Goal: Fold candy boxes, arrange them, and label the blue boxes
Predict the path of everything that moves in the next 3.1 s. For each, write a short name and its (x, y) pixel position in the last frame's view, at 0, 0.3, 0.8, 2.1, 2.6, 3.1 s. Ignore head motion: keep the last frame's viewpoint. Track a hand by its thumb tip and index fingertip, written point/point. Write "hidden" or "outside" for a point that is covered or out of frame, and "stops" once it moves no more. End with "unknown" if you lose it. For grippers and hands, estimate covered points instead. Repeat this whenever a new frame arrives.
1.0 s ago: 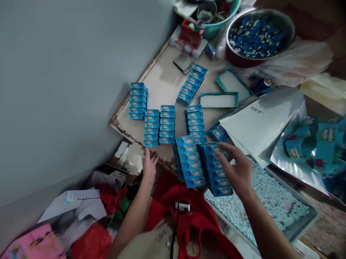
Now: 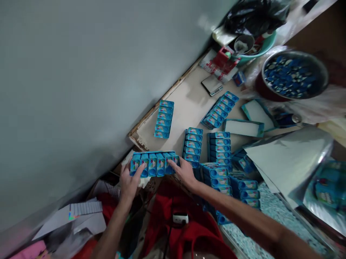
stack of blue candy boxes: (155, 164) (181, 111) (196, 88) stops
stack of blue candy boxes: (192, 146) (192, 146) (192, 146) (192, 146) (191, 147) (157, 120)
right hand: (169, 158)/(173, 163) (197, 119)/(193, 121) (198, 101)/(189, 106) (181, 110)/(180, 119) (182, 129)/(189, 129) (169, 133)/(174, 132)

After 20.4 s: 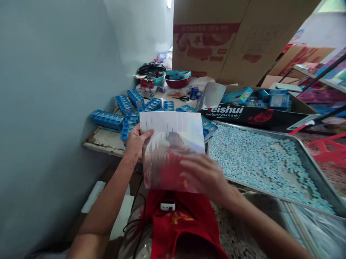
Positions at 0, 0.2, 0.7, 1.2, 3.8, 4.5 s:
tall stack of blue candy boxes: (168, 124) (168, 124) (168, 124) (168, 124) (167, 134) (154, 118)
holographic label sheet: (173, 150) (171, 142) (181, 152) (205, 162) (222, 159) (222, 159)
left hand: (156, 130)/(151, 124) (155, 132)/(150, 124) (164, 134)/(152, 118) (203, 143)/(201, 146) (173, 149)/(161, 144) (153, 96)/(155, 105)
right hand: (182, 174)/(177, 167) (209, 134)/(209, 123) (193, 132)/(193, 124) (221, 149)/(220, 142) unknown

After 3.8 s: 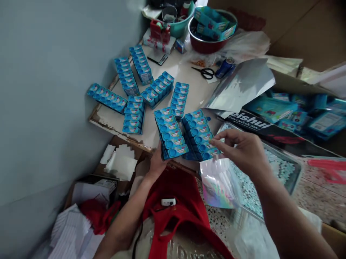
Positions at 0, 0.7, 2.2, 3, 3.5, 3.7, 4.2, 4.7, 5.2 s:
tall stack of blue candy boxes: (171, 132) (162, 126) stops
small silver label strip: hidden (160, 121) (158, 115) (156, 109) (159, 105) stops
small silver label strip: hidden hidden (157, 126) (160, 117) (158, 113) (153, 114) (149, 114) (159, 110) (169, 108)
left hand: (173, 156)/(163, 142) (161, 126)/(163, 118) (152, 110)/(155, 117) (151, 107)/(150, 112) (152, 109)/(154, 115) (151, 112)/(151, 120) (149, 111)/(146, 116) (153, 113)/(146, 118) (216, 135)/(212, 136)

